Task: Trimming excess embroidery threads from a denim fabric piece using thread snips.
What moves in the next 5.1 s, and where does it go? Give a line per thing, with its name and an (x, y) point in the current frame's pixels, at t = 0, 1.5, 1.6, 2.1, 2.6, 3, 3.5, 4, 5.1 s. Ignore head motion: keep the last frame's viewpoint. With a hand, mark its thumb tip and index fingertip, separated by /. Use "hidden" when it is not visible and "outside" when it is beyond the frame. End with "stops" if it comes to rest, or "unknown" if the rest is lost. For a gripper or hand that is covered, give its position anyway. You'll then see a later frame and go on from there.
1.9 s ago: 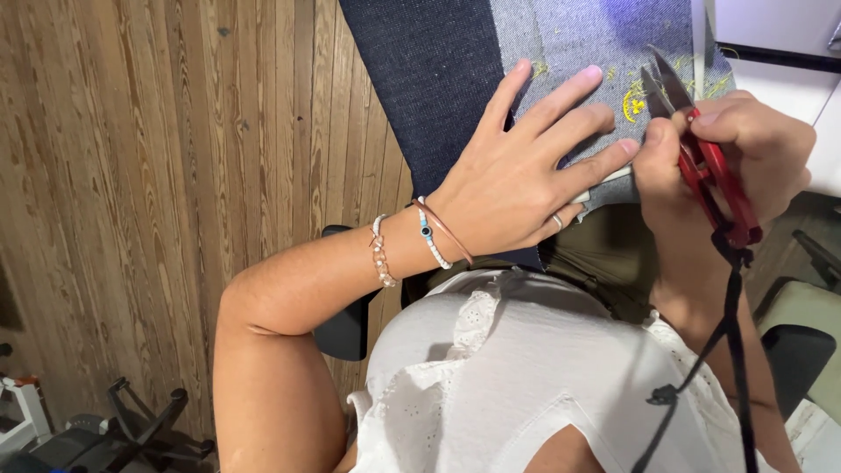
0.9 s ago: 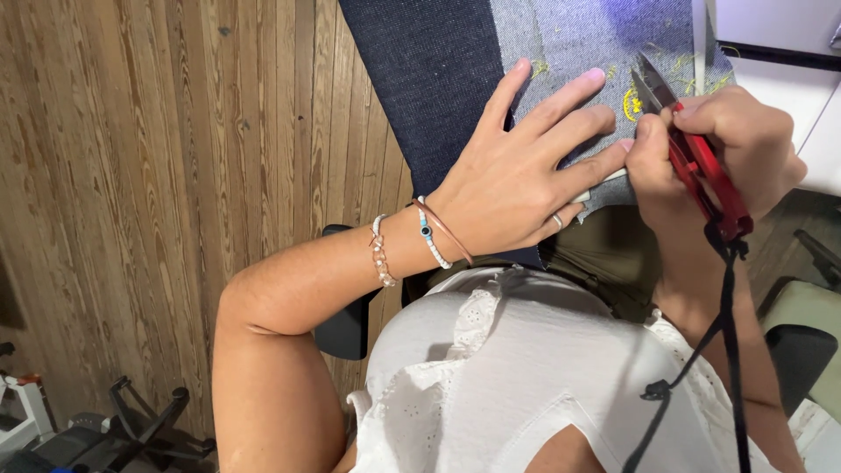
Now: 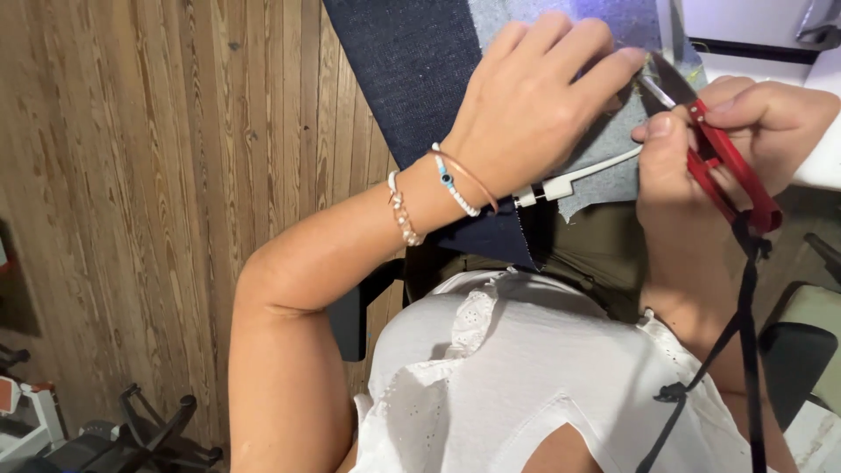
red thread snips: (711, 147) (717, 151) (721, 151) (722, 152) (712, 154) (710, 155) (681, 159) (680, 160) (692, 161)
left hand: (619, 80)/(619, 68) (571, 73)/(567, 69) (593, 76)/(578, 83) (607, 61)/(599, 74) (513, 27)/(520, 5) (587, 71)/(587, 78) stops
right hand: (672, 112)/(712, 127) (675, 115)/(745, 119) (678, 116)/(748, 119) (678, 116)/(752, 120) (671, 119)/(743, 120) (663, 114)/(731, 121) (631, 121)/(664, 151) (632, 118)/(663, 158) (641, 121)/(673, 162)

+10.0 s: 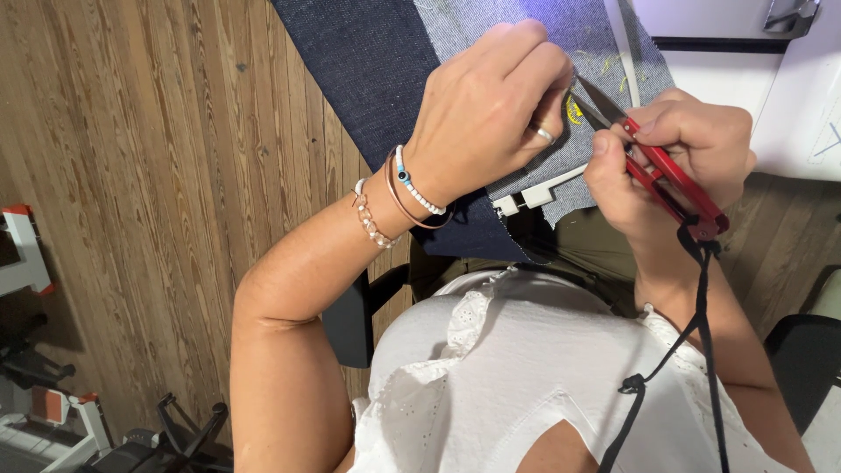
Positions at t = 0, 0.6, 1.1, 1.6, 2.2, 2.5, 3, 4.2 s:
red thread snips: (653, 162) (647, 159) (629, 153) (648, 149) (670, 147) (674, 151) (654, 153) (678, 150)
left hand: (551, 81)/(546, 86) (545, 82)/(545, 85) (540, 92)/(536, 100) (524, 116)/(519, 124) (537, 90)/(522, 93) (557, 72)/(549, 91) (542, 76)/(539, 71) (563, 84)/(544, 104)
right hand: (593, 127)/(630, 163) (595, 121)/(636, 165) (592, 104)/(609, 165) (598, 121)/(635, 153) (621, 117)/(685, 117) (623, 117)/(683, 126) (605, 117)/(639, 145) (631, 120)/(694, 115)

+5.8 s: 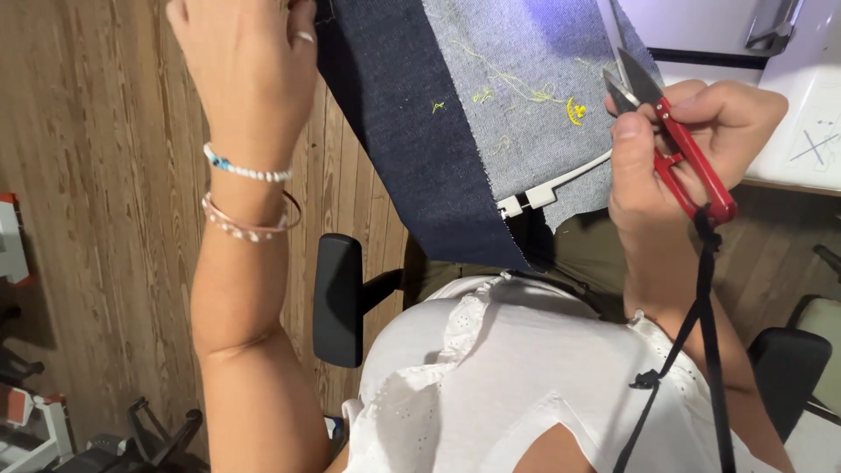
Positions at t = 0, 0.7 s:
left hand: (317, 16)/outside (559, 80)/(552, 88)
right hand: (628, 113)/(688, 109) (671, 139)/(652, 85)

